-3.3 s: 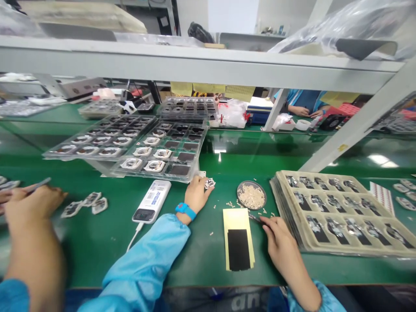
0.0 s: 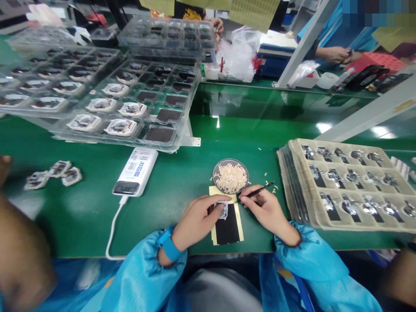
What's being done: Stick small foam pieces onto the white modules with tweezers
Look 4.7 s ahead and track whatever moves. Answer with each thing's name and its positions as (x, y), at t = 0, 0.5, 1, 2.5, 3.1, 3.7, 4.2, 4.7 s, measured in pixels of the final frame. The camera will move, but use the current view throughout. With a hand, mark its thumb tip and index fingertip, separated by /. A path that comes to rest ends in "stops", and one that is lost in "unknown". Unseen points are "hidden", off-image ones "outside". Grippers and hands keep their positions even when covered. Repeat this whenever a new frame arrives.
white plastic module: (222, 209) (221, 210) (221, 210) (224, 216) (229, 215) (234, 218) (234, 220) (230, 227)
black tweezers: (256, 192) (251, 205) (251, 206) (265, 207) (260, 233) (265, 228) (387, 222) (371, 216)
small circuit board: hidden hidden hidden hidden hidden hidden (345, 209) (331, 210)
left hand: (223, 206)/(231, 200) (222, 206)/(226, 201) (222, 205)/(225, 200) (228, 213)/(226, 202) (223, 209)/(228, 200) (228, 213)/(232, 202) (236, 217)/(231, 202) (229, 210)/(231, 211)
right hand: (243, 199)/(243, 196) (238, 208)/(239, 205) (237, 210)/(236, 206) (252, 204)/(256, 203) (238, 230)/(240, 229) (241, 229)/(245, 228) (361, 216)/(350, 210) (333, 213)/(340, 213)

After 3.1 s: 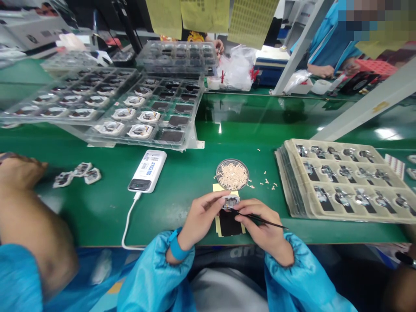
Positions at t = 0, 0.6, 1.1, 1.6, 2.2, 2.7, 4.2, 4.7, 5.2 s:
white plastic module: (230, 202) (236, 206) (237, 208) (233, 214) (232, 210) (237, 208) (237, 213) (236, 214) (232, 208)
black tweezers: (259, 219) (263, 215) (365, 203) (351, 199) (251, 207) (256, 203) (252, 206) (259, 203) (248, 206)
small circuit board: hidden hidden (333, 196) (321, 197) (234, 212) (237, 209) (237, 213) (237, 215) (233, 209)
left hand: (226, 199)/(230, 193) (230, 203)/(234, 195) (237, 207)/(233, 196) (230, 200)/(233, 204) (228, 216)/(232, 198) (237, 217)/(236, 195) (238, 213)/(239, 201) (235, 212)/(239, 200) (230, 206)/(237, 193)
right hand: (239, 218)/(241, 215) (242, 217)/(245, 215) (344, 200)/(337, 197) (321, 199)/(328, 200) (240, 212)/(238, 222) (243, 205)/(246, 220) (235, 215)/(235, 209) (243, 206)/(241, 199) (242, 207)/(236, 204)

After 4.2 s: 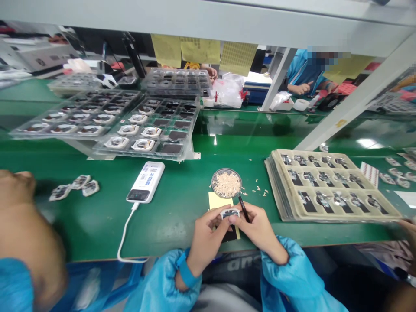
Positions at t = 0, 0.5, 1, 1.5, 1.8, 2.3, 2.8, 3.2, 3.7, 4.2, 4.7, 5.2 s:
white plastic module: (229, 214) (228, 215) (225, 209) (216, 147) (197, 142) (197, 142) (197, 142) (197, 142) (197, 142) (197, 142) hidden hidden
black tweezers: (244, 210) (250, 207) (240, 210) (235, 181) (250, 186) (254, 198) (249, 196) (246, 196) (252, 205) stops
white plastic module: (151, 132) (151, 132) (151, 132) (151, 132) (151, 132) (150, 132) (153, 121) (221, 210) stops
small circuit board: (230, 216) (230, 216) (226, 211) (216, 147) (197, 142) (197, 142) (197, 142) (197, 142) (197, 142) (197, 142) hidden hidden
left hand: (231, 217)/(233, 206) (229, 216)/(232, 206) (224, 211)/(230, 199) (220, 148)/(217, 142) (216, 156)/(216, 154) (157, 134)/(152, 131) (159, 129)/(161, 120) (223, 210)/(224, 202) (226, 209)/(226, 205) (225, 208)/(226, 204) (225, 206)/(226, 201) (223, 204)/(223, 198)
right hand: (229, 219)/(229, 214) (236, 210)/(235, 204) (235, 211)/(230, 208) (232, 182)/(231, 181) (243, 189)/(243, 196) (246, 202)/(244, 201) (239, 200)/(240, 198) (240, 199)/(241, 198) (245, 209)/(245, 207) (240, 210)/(239, 208) (242, 212)/(241, 208) (243, 213)/(243, 211)

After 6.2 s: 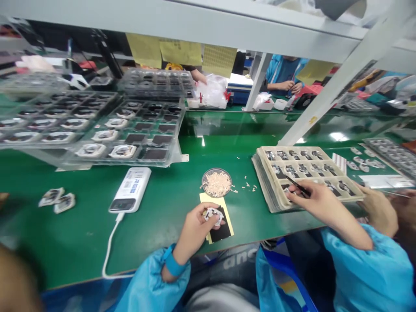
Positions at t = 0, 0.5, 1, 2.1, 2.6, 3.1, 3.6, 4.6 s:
black tweezers: (298, 185) (244, 216) (236, 207) (239, 205) (236, 205) (238, 205) (234, 204) (225, 186)
white plastic module: (213, 216) (215, 216) (220, 210) (222, 210) (222, 209) (224, 209) (221, 209) (217, 189)
small circuit board: (288, 190) (229, 219) (222, 214) (223, 212) (223, 211) (225, 211) (222, 210) (217, 189)
left hand: (221, 215)/(216, 208) (215, 206)/(215, 210) (215, 207)/(220, 205) (225, 216)/(223, 203) (225, 215)/(224, 203) (225, 215)/(227, 205) (222, 213)/(225, 206) (215, 189)/(219, 183)
right hand: (287, 193)/(291, 191) (232, 224)/(231, 224) (226, 211)/(228, 224) (227, 209)/(232, 220) (224, 214)/(225, 206) (224, 213)/(228, 215) (221, 212)/(225, 207) (224, 190)/(221, 189)

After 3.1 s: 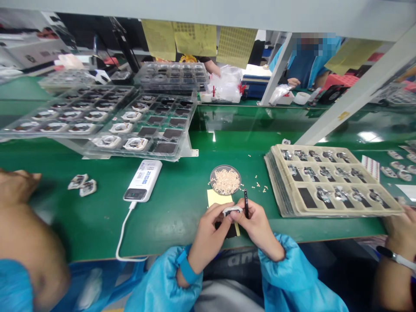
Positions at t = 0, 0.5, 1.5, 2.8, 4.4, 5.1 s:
black tweezers: (246, 205) (243, 205) (234, 184) (251, 196) (251, 197) (368, 195)
white plastic module: (232, 210) (229, 209) (225, 187) (199, 141) stops
white plastic module: (136, 143) (136, 143) (136, 143) (137, 143) (221, 209) (221, 211)
small circuit board: (232, 211) (230, 210) (225, 187) (199, 141) stops
left hand: (232, 215)/(235, 205) (230, 212)/(233, 205) (224, 187)/(227, 181) (145, 145)/(124, 139) (223, 208)/(223, 200) (229, 210)/(226, 205)
right hand: (231, 212)/(236, 215) (229, 211)/(232, 206) (233, 189)/(230, 187) (243, 201)/(242, 199) (241, 200)/(239, 197) (345, 196)/(332, 192)

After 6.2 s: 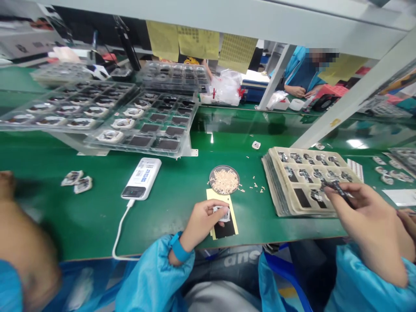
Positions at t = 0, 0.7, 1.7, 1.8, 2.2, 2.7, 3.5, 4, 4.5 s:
black tweezers: (343, 194) (257, 211) (249, 206) (249, 206) (247, 205) (246, 206) (246, 211) (245, 204) (245, 198)
white plastic module: (222, 213) (224, 210) (231, 211) (231, 211) (230, 210) (229, 211) (228, 211) (230, 210) (228, 207)
small circuit board: (327, 185) (239, 211) (232, 213) (233, 213) (230, 211) (229, 212) (229, 213) (230, 211) (229, 209)
left hand: (229, 208)/(228, 207) (222, 217)/(227, 201) (234, 219)/(232, 201) (233, 219)/(233, 203) (236, 217)/(232, 202) (222, 208)/(230, 202) (230, 213)/(231, 204) (230, 214)/(234, 205) (227, 209)/(230, 200)
right hand: (326, 188)/(337, 187) (241, 217)/(244, 216) (236, 210)/(241, 221) (236, 211)/(242, 221) (235, 212)/(237, 206) (233, 210)/(235, 205) (233, 214)/(235, 207) (231, 210)/(231, 212) (234, 202)/(233, 199)

